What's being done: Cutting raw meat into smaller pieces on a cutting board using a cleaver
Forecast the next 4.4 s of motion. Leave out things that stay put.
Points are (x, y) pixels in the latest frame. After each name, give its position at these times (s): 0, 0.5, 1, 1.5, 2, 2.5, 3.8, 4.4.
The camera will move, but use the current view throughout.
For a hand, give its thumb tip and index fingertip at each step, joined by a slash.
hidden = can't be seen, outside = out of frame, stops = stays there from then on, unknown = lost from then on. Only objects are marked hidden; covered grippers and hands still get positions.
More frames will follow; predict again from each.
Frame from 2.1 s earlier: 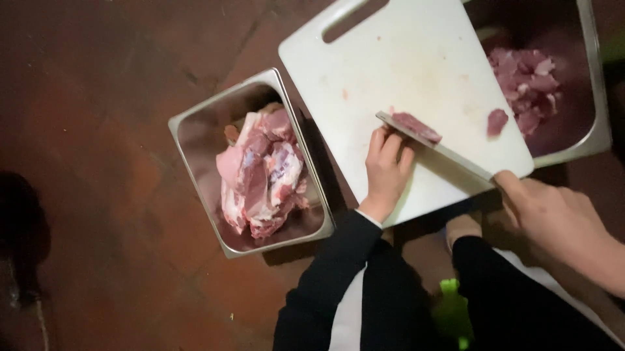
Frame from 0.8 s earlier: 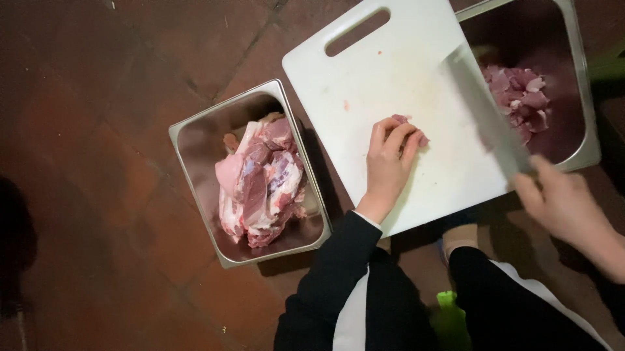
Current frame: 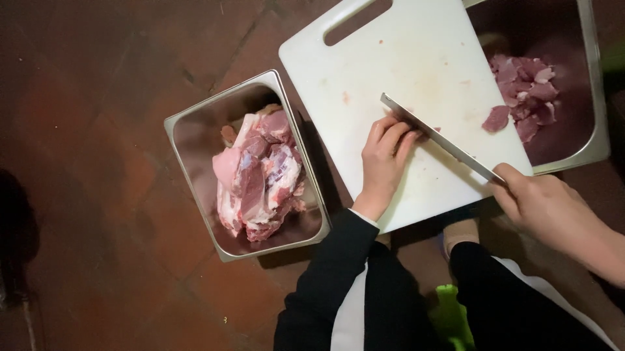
steel cleaver: (444, 141) (417, 123) (439, 87) (426, 137) (434, 140) hidden (475, 127) (469, 133)
small chunk of raw meat: (410, 127) (409, 126) (408, 124) (395, 140) hidden hidden hidden hidden
long strip of lean raw meat: (251, 182) (251, 182) (251, 182) (251, 182) (251, 175) (240, 182) (411, 141) (415, 153)
left hand: (413, 133)/(410, 127) (409, 133)/(410, 127) (400, 141)/(399, 145) (392, 147)/(396, 139) (277, 165)/(266, 159) (253, 187)/(232, 178) (391, 170)/(390, 153) (418, 179)/(407, 152)
right hand: (496, 194)/(506, 187) (470, 174)/(476, 166) (469, 147)/(469, 150) (472, 190)/(482, 190) (484, 201)/(493, 204) (521, 183)/(525, 183) (501, 203)/(508, 166) (494, 206)/(500, 166)

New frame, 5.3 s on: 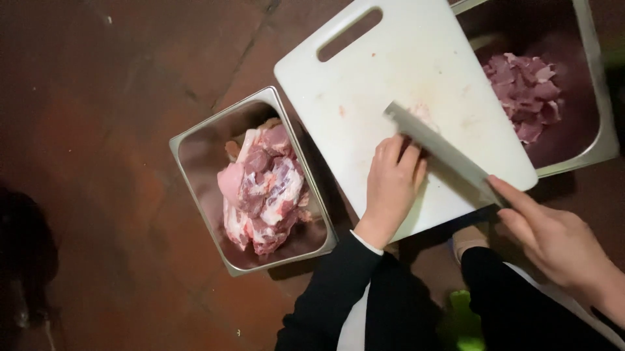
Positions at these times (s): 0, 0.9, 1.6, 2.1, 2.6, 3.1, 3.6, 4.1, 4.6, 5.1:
steel cleaver: (441, 153) (503, 106) (529, 103) (523, 112) (435, 158) (400, 141) (446, 159) (443, 162) (395, 142) (423, 165)
long strip of lean raw meat: (408, 146) (408, 168) (444, 161) (419, 98) (420, 97) (422, 96) (425, 93) stops
left hand: (425, 158)/(417, 149) (439, 147)/(439, 143) (460, 166)/(455, 153) (387, 154)/(380, 150) (394, 154)/(393, 149) (390, 153)/(394, 151) (377, 168)/(380, 163) (391, 145)/(396, 155) (395, 154)/(389, 166) (386, 171)/(386, 151)
right hand: (506, 221)/(495, 179) (559, 173)/(530, 152) (568, 178)/(545, 156) (544, 188)/(535, 203) (508, 208)/(492, 182) (455, 188)/(456, 172) (506, 224)/(510, 217) (502, 227)/(506, 221) (446, 193)/(450, 179) (477, 218)/(483, 209)

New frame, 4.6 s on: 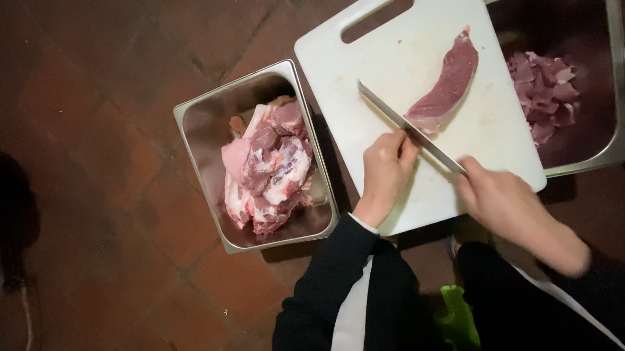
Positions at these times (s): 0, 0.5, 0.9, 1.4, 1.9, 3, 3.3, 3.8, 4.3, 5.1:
steel cleaver: (412, 130) (437, 156) (390, 117) (454, 151) (541, 106) (477, 149) (508, 113) (562, 106) (493, 143) (495, 137)
long strip of lean raw meat: (449, 86) (452, 84) (454, 88) (450, 88) (449, 83) (430, 121) (435, 119) (464, 146) (446, 133) (468, 141)
left hand: (415, 140)/(407, 152) (402, 158)/(405, 137) (418, 160)/(414, 158) (302, 192)/(295, 183) (471, 119)/(427, 115) (432, 135)/(440, 137) (429, 129)/(444, 106) (479, 143)/(480, 123) (462, 130)/(446, 122) (498, 116)/(487, 97)
right hand: (459, 185)/(464, 171) (486, 213)/(492, 204) (434, 168)/(437, 154) (502, 215)/(506, 208) (547, 189)/(549, 208) (525, 222)/(526, 180) (560, 204)/(555, 169) (586, 192)/(561, 167) (532, 218)/(525, 180) (533, 221)/(524, 189)

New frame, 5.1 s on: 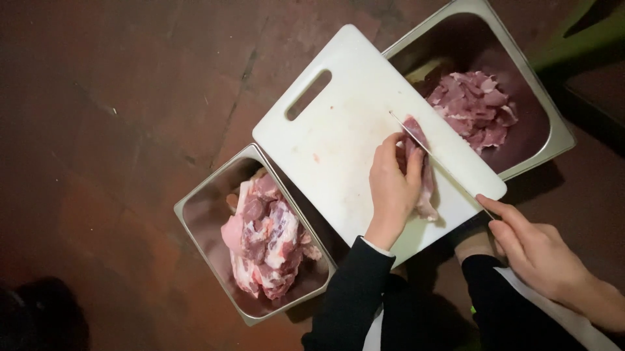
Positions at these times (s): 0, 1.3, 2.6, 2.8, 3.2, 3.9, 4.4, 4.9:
steel cleaver: (437, 159) (452, 142) (406, 133) (469, 155) (428, 166) (400, 136) (471, 119) (475, 116)
long strip of lean raw meat: (418, 168) (421, 170) (424, 169) (422, 176) (421, 176) (424, 180) (422, 174) (422, 172)
left hand: (417, 150)/(406, 136) (417, 156)/(403, 145) (417, 159)/(404, 148) (413, 159)/(401, 149) (412, 161)/(401, 149) (416, 161)/(403, 148) (455, 188)/(422, 156) (434, 188)/(414, 145)
right hand: (497, 227)/(481, 198) (486, 189)/(476, 174) (462, 181)/(449, 165) (516, 212)/(502, 185) (491, 227)/(480, 195) (451, 189)/(435, 172) (525, 191)/(506, 186) (523, 187)/(502, 175)

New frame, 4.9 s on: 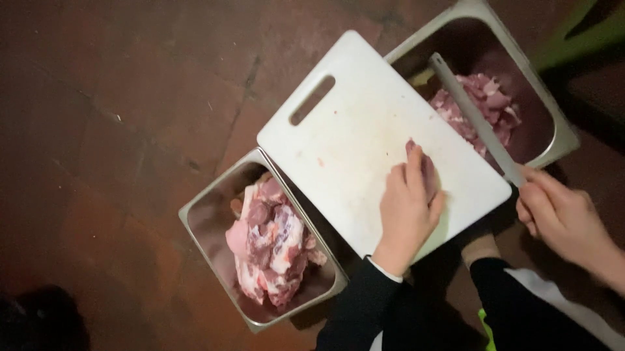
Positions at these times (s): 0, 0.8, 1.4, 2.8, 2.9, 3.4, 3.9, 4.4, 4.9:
steel cleaver: (476, 119) (430, 196) (383, 177) (432, 199) (428, 195) (420, 185) (387, 160) (498, 119) (418, 185)
long strip of lean raw meat: (426, 175) (390, 178) (385, 183) (382, 181) (381, 179) (376, 189) (372, 186) (380, 173) (378, 175)
left hand: (438, 191)/(417, 149) (404, 196)/(401, 187) (401, 198)/(400, 193) (394, 200)/(387, 195) (395, 199)/(388, 190) (393, 201)/(389, 189) (398, 201)/(392, 184) (401, 187)/(359, 164) (376, 187)/(367, 185)
right hand: (527, 187)/(505, 176) (506, 248)/(495, 208) (443, 219)/(430, 185) (514, 238)/(494, 204) (508, 232)/(491, 200) (491, 219)/(473, 188) (449, 193)/(435, 166) (562, 179)/(567, 222) (498, 223)/(479, 192)

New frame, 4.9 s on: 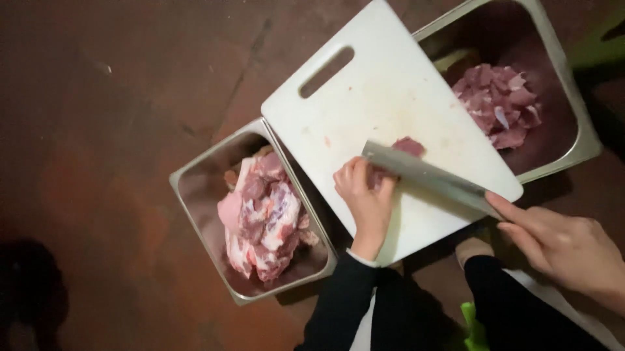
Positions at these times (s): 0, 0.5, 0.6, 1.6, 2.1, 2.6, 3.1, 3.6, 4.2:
steel cleaver: (430, 178) (376, 157) (408, 166) (439, 190) (387, 158) (426, 184) (353, 149) (443, 147) (356, 151)
long strip of lean raw meat: (391, 163) (383, 169) (380, 172) (383, 174) (378, 174) (381, 173) (375, 177) (385, 173) (378, 179)
left hand: (386, 175)/(377, 172) (390, 173)/(378, 181) (391, 171)/(377, 175) (382, 182)/(372, 160) (394, 177)/(376, 184) (380, 183)/(368, 162) (387, 171)/(376, 171) (393, 178)/(374, 163) (391, 180)/(376, 176)
right hand: (508, 229)/(495, 194) (434, 198)/(424, 163) (473, 208)/(462, 175) (516, 240)/(503, 204) (449, 201)/(434, 170) (504, 237)/(489, 200) (410, 196)/(401, 162) (521, 210)/(503, 182) (416, 195)/(408, 171)

